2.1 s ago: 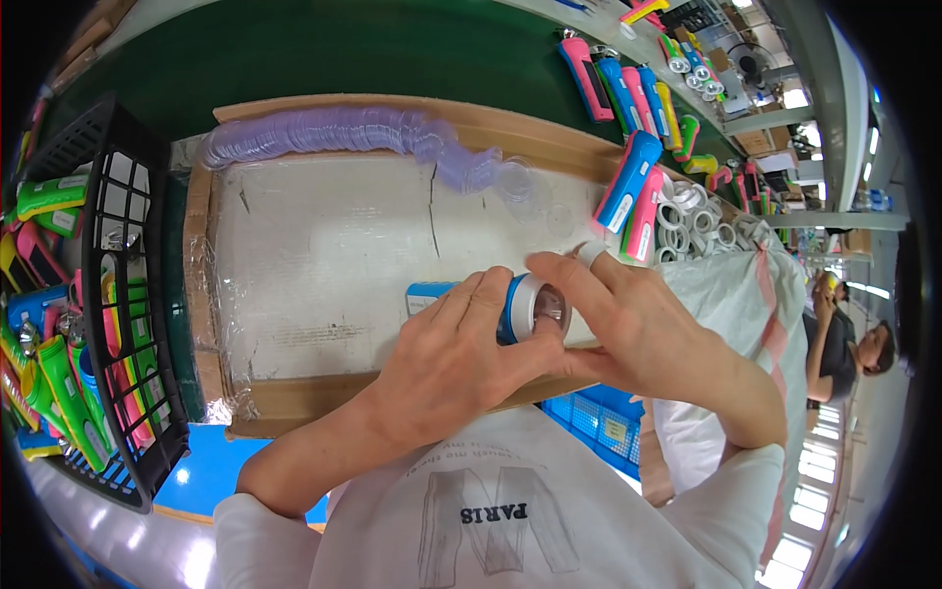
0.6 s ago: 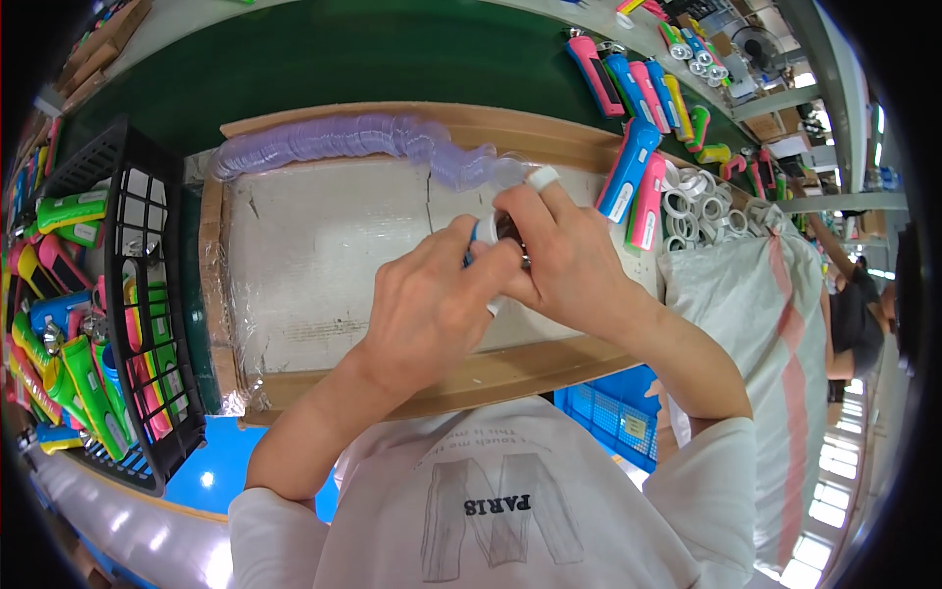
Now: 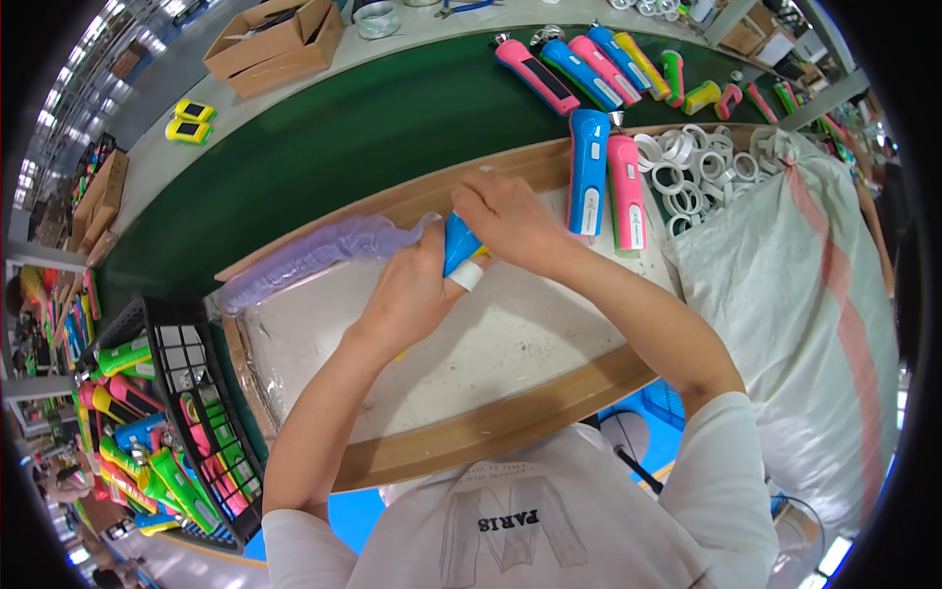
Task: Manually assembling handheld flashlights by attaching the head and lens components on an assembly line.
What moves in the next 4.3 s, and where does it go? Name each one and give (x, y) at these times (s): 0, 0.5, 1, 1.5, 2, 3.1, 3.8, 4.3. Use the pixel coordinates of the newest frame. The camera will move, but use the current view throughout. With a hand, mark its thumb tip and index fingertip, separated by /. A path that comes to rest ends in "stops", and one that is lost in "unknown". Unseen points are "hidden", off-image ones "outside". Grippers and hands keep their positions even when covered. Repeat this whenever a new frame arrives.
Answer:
blue flashlight: (456, 247) (393, 121) hidden hidden hidden hidden hidden hidden
blue and pink flashlight: (589, 172) (589, 172) (581, 164) (482, 263) (490, 296) (485, 346) (473, 344) (476, 322)
white bezel ring: (442, 177) (432, 99) hidden hidden hidden hidden hidden hidden
clear plastic lens: hidden hidden hidden (437, 202) (448, 250) (486, 322) (472, 338) (476, 318)
left hand: (481, 262)/(449, 233) (521, 241)/(537, 212) (512, 196)/(517, 192) (416, 191)/(433, 191) (425, 242)/(450, 237) (467, 335)/(459, 314) (480, 331)/(459, 307) (508, 349)/(458, 282)
right hand: (448, 195)/(463, 199) (642, 179)/(651, 164) (565, 171)/(598, 122) (486, 298)/(490, 205) (486, 306)/(471, 294) (526, 315)/(460, 282) (489, 300)/(458, 289) (488, 279)/(468, 257)

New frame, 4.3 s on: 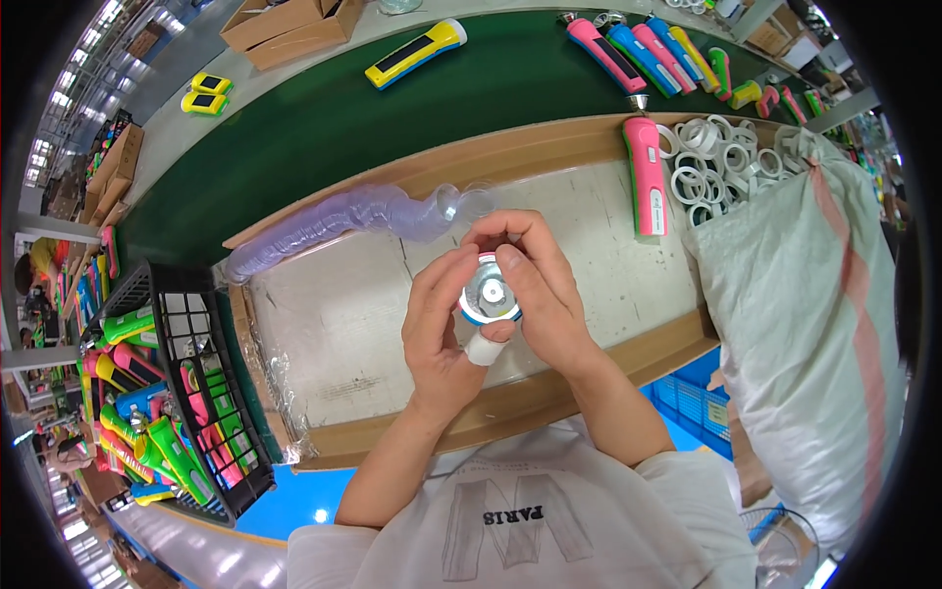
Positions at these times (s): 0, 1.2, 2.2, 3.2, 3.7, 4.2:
blue and pink flashlight: (490, 294) (504, 299) (513, 307) (513, 309) (506, 303) (513, 302)
white bezel ring: hidden (529, 292) (533, 305) (557, 304) (544, 296) (556, 295)
clear plastic lens: (490, 290) (510, 296) (570, 303) (587, 302) (587, 297) (586, 293)
left hand: (522, 326)/(473, 252) (525, 319)/(508, 253) (556, 334)/(574, 315) (570, 335)/(577, 314) (561, 327)/(574, 307) (563, 334)/(576, 320)
right hand: (506, 249)/(485, 225) (533, 342)/(544, 265) (565, 350)/(540, 275) (586, 342)/(565, 261) (583, 339)/(560, 275) (591, 340)/(567, 264)

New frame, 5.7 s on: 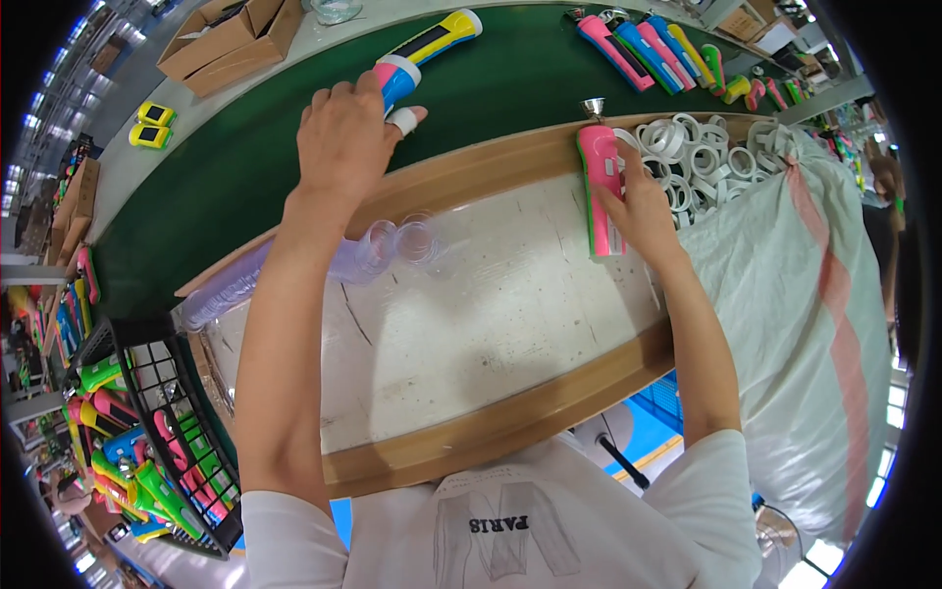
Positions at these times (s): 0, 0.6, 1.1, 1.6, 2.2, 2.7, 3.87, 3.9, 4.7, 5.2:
blue and pink flashlight: (375, 97) (393, 130) stops
pink and green flashlight: (602, 188) (452, 353) (396, 362) (407, 371) (415, 374) (418, 373) (410, 375) (409, 376) (415, 384) (423, 395)
white bezel ring: (400, 68) (423, 74) stops
white bezel ring: hidden hidden hidden hidden hidden hidden (456, 358) (451, 368) (441, 383) (462, 403)
clear plastic lens: hidden hidden hidden (410, 247) (437, 236) (433, 366) (421, 370) (420, 372) (433, 390) (451, 410)
left hand: (419, 117)/(383, 93) (470, 387)/(444, 314) (432, 392)/(388, 322) (427, 405)/(405, 357) (437, 408)/(417, 360) (446, 406)/(400, 343) (427, 402)/(392, 350) (428, 404)/(393, 352) (421, 411)/(432, 390) (455, 426)/(457, 417)
right hand: (595, 187)/(622, 146) (457, 262)/(436, 227) (423, 390)/(405, 360) (457, 269)/(454, 229) (454, 218)/(461, 206) (425, 340)/(434, 342) (463, 399)/(449, 363) (460, 409)/(446, 368) (442, 443)/(438, 394) (476, 447)/(397, 413)

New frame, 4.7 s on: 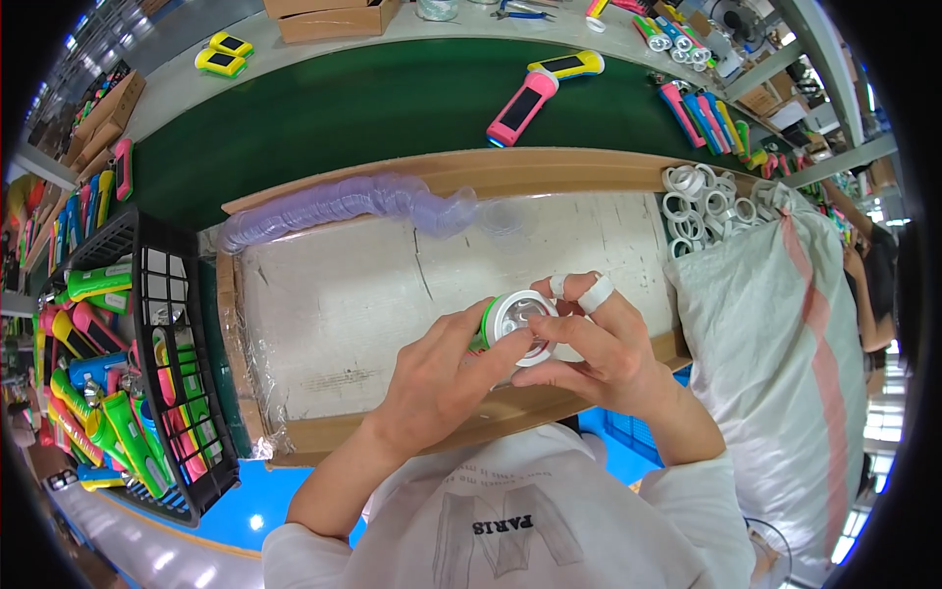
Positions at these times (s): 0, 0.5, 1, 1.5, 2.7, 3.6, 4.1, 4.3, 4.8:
pink and green flashlight: (497, 327) (496, 343) (485, 342) (498, 340) (513, 340) (518, 254) (451, 76) (480, 93) (480, 93)
white bezel ring: (524, 327) (541, 347) (530, 348) (550, 346) (563, 349) (543, 225) (478, 57) (517, 61) (517, 61)
clear plastic lens: (525, 325) (548, 340) (550, 343) (552, 346) (571, 351) hidden hidden hidden hidden
left hand: (493, 358)/(530, 322) (528, 373)/(542, 356) (531, 374)/(544, 356) (532, 373)/(551, 353) (539, 374)/(569, 349) (513, 290)/(504, 246) (467, 109)/(451, 61) unknown
right hand: (523, 382)/(538, 324) (558, 385)/(508, 331) (549, 391)/(514, 328) (557, 391)/(541, 315) (560, 385)/(565, 321) (541, 215)/(544, 209) (558, 188)/(549, 199) (569, 242)/(564, 250) (568, 237)/(563, 242)

